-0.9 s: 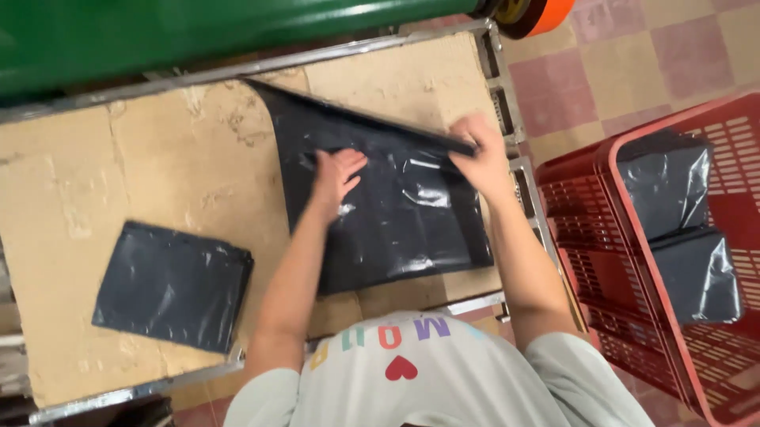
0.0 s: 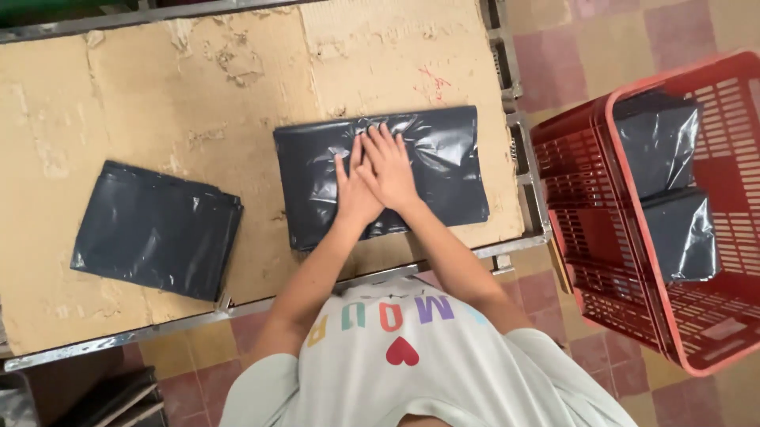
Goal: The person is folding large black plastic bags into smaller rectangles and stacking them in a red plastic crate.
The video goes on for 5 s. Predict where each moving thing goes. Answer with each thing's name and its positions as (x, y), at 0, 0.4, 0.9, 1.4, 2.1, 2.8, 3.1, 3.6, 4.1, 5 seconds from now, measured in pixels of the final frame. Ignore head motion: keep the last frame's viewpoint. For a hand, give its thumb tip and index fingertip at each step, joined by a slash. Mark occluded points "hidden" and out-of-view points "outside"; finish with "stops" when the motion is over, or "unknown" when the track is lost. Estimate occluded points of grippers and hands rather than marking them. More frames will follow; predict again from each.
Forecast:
black plastic bag: (382, 176) (378, 174) (406, 199) (425, 184) (198, 223) (176, 223) (170, 233) (435, 252) (729, 194) (653, 155)
stack of folded black bags: (157, 230) (157, 230) (157, 230) (157, 230) (157, 230) (182, 223) (173, 232) (424, 246) (723, 195) (646, 156)
left hand: (386, 177)/(377, 146) (336, 244)/(327, 213) (385, 182)/(384, 198) (384, 168)/(364, 156) (117, 237)/(91, 240) (138, 200)/(103, 190) (142, 203)/(115, 187) (439, 234)/(411, 185) (665, 175)/(663, 165) (636, 182)/(608, 160)
right hand: (370, 163)/(371, 132) (416, 185)/(426, 153) (424, 247)/(424, 254) (454, 217)/(447, 213) (268, 215)/(272, 200) (221, 228)/(230, 207) (225, 228)/(240, 186) (457, 253)/(466, 232) (731, 214)/(730, 212) (629, 150)/(667, 114)

